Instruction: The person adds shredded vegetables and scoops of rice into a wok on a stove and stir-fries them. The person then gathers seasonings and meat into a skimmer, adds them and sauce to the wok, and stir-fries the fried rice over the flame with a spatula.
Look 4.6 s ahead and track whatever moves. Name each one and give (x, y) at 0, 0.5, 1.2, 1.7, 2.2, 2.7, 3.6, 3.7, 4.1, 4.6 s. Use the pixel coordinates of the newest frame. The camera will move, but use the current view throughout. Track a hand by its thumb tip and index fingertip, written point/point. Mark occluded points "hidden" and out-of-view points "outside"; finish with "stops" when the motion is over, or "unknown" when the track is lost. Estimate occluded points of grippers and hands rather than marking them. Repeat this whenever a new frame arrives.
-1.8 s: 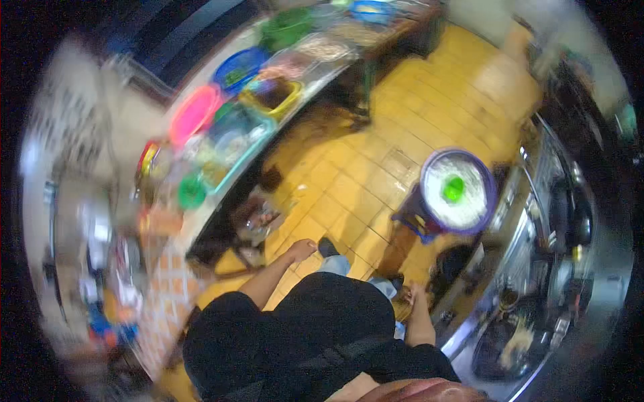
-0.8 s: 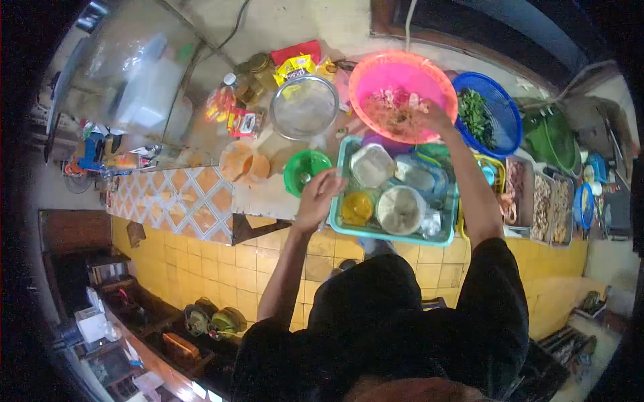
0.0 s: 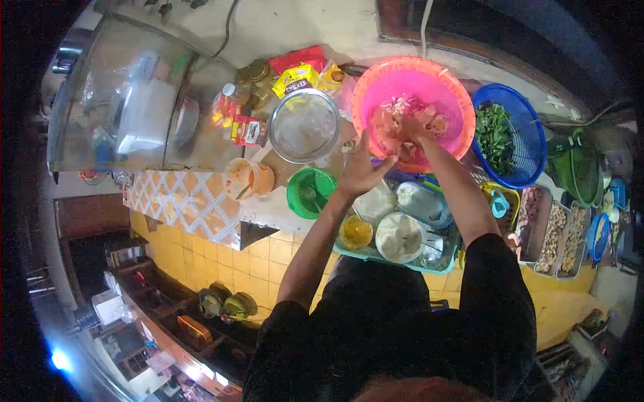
handful of shredded cabbage: (401, 123) (432, 130) outside outside outside stops
green plastic rice scoop: (442, 365) (442, 365) (442, 365) (442, 365) (442, 365) (442, 365) (456, 371) (453, 367) (439, 363) (430, 387)
left hand: (391, 157)/(369, 132) (327, 244)/(327, 224) (351, 297)/(345, 294) (399, 342)/(402, 335) (426, 369)/(434, 361) (423, 367)/(437, 357) (422, 372)/(438, 363) (422, 371)/(438, 362) (423, 371)/(440, 362) (434, 386)/(443, 379)
right hand: (397, 120)/(392, 112) (442, 129)/(438, 122) outside outside outside outside (452, 377)/(461, 376) (448, 373)/(457, 372) (434, 372)/(443, 369) (427, 391)/(433, 389)

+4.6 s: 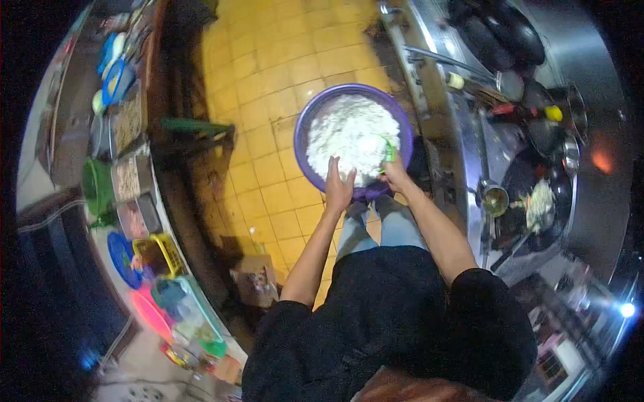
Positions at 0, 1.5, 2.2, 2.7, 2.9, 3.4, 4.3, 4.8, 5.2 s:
green plastic rice scoop: (383, 151) (376, 135) (389, 152) (406, 157) (406, 160) (390, 160) (394, 157) (398, 160) (408, 163)
left hand: (350, 172)/(333, 160) (345, 193)/(321, 191) (346, 181)/(327, 171) (398, 165)/(397, 154) (401, 175)/(403, 166) (385, 178)/(386, 173) (397, 182)/(401, 177) (405, 184)/(403, 181) (415, 188)/(412, 186)
right hand: (383, 162)/(383, 145) (376, 145)/(377, 128) (385, 165)/(383, 156) (408, 173)/(406, 155) (407, 179)/(408, 155) (395, 180)/(394, 158) (399, 176)/(400, 156) (404, 177)/(406, 157) (415, 185)/(419, 160)

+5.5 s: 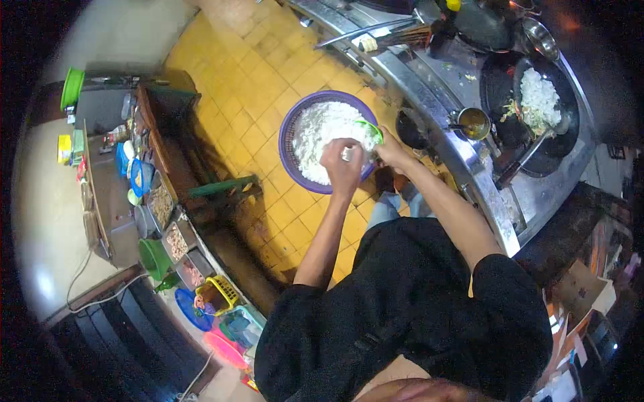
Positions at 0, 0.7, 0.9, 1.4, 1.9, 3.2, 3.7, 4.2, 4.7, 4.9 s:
green plastic rice scoop: (370, 134) (568, 135) (547, 94) (337, 104) (339, 140) (376, 131) (376, 140) (370, 113) (564, 146) (470, 119)
left hand: (359, 147)/(356, 144) (405, 131)/(405, 127) (355, 144)/(353, 145) (331, 189)/(307, 191) (334, 192)/(308, 193) (325, 182)/(303, 175) (315, 151)/(310, 133) (307, 139)/(322, 129) (310, 148)/(309, 143) (312, 144)/(312, 142)
right hand: (377, 147)/(374, 128) (571, 138)/(575, 130) (553, 101)/(561, 84) (317, 111)/(303, 106) (314, 148)/(301, 148) (349, 145)/(348, 124) (353, 150)/(349, 142) (375, 135)/(373, 137) (573, 151)/(576, 147) (507, 148)/(521, 134)

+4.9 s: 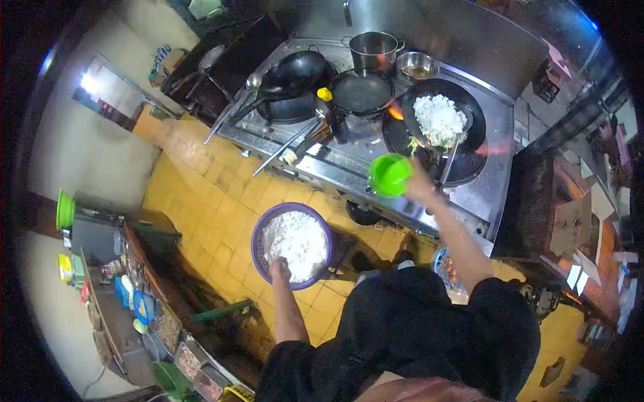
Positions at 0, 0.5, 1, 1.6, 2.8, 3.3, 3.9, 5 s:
green plastic rice scoop: (389, 175) (294, 256) (287, 243) stops
long-handled metal wok ladle: (450, 161) (450, 164) (477, 153) (470, 153) (464, 172) (472, 145) (469, 86) (474, 104)
black wok with a straight handle: (442, 117) (442, 117) (442, 117) (442, 117) (448, 125) (445, 110) (445, 101) (445, 101)
left hand: (277, 252)/(277, 251) (285, 266)/(283, 263) (285, 247)/(283, 251) (403, 192)/(401, 193) (446, 180)/(444, 187) (437, 178)/(436, 180) (416, 201)/(411, 199) (419, 200)/(414, 195)
right hand: (402, 178)/(409, 159) (440, 187)/(450, 180) (484, 204)/(492, 188) (500, 189)/(498, 175) (491, 217)/(491, 200) (477, 194)/(478, 197) (490, 49)/(485, 57) (488, 68)/(485, 75)

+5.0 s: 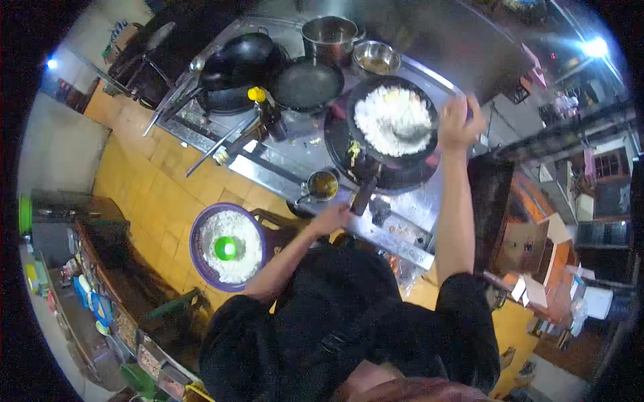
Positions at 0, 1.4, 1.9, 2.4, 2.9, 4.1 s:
long-handled metal wok ladle: (430, 126) (430, 135) (419, 137) (425, 172) (425, 178) (411, 177)
left hand: (353, 219)/(349, 210) (344, 220)/(343, 212) (350, 219)/(348, 215) (365, 208)/(352, 200) (365, 206)/(355, 199) (370, 203)/(361, 206)
right hand: (458, 95)/(451, 102) (474, 99)/(462, 107) (460, 140)/(451, 135) (467, 236)/(465, 210) (480, 232)/(470, 209) (432, 227)/(431, 212)

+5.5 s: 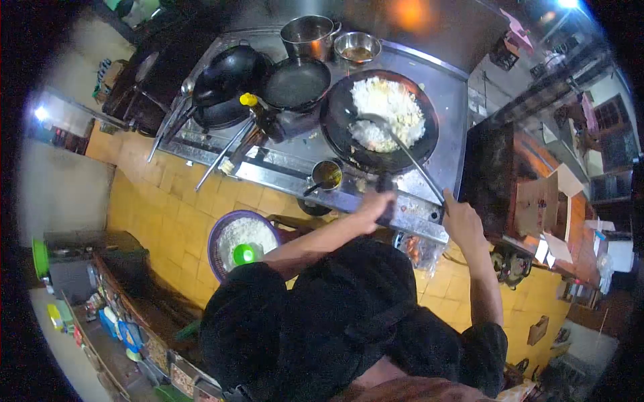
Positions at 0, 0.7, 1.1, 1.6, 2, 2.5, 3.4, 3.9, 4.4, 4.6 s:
long-handled metal wok ladle: (409, 156) (424, 132) (414, 100) (394, 80) (391, 101) (408, 108) (395, 88) (401, 90) (390, 100) (400, 97)
black wok with a straight handle: (383, 118) (381, 101) (377, 98) stops
left hand: (397, 195)/(396, 198) (380, 175)/(376, 174) (368, 186)/(361, 179) (351, 200)/(352, 203) (358, 194)/(357, 193) (362, 198)/(359, 193) (353, 203)/(352, 203) (355, 204)/(355, 196) (353, 199)/(353, 194) (349, 203)/(350, 199)
right hand: (449, 212)/(451, 193) (429, 194)/(431, 195) (451, 99)/(445, 96) (423, 37)/(415, 42) (420, 47)/(412, 56) (432, 65)/(424, 78) (430, 49)/(422, 58) (417, 52)/(415, 63) (406, 79)/(405, 85) (419, 81)/(415, 88)

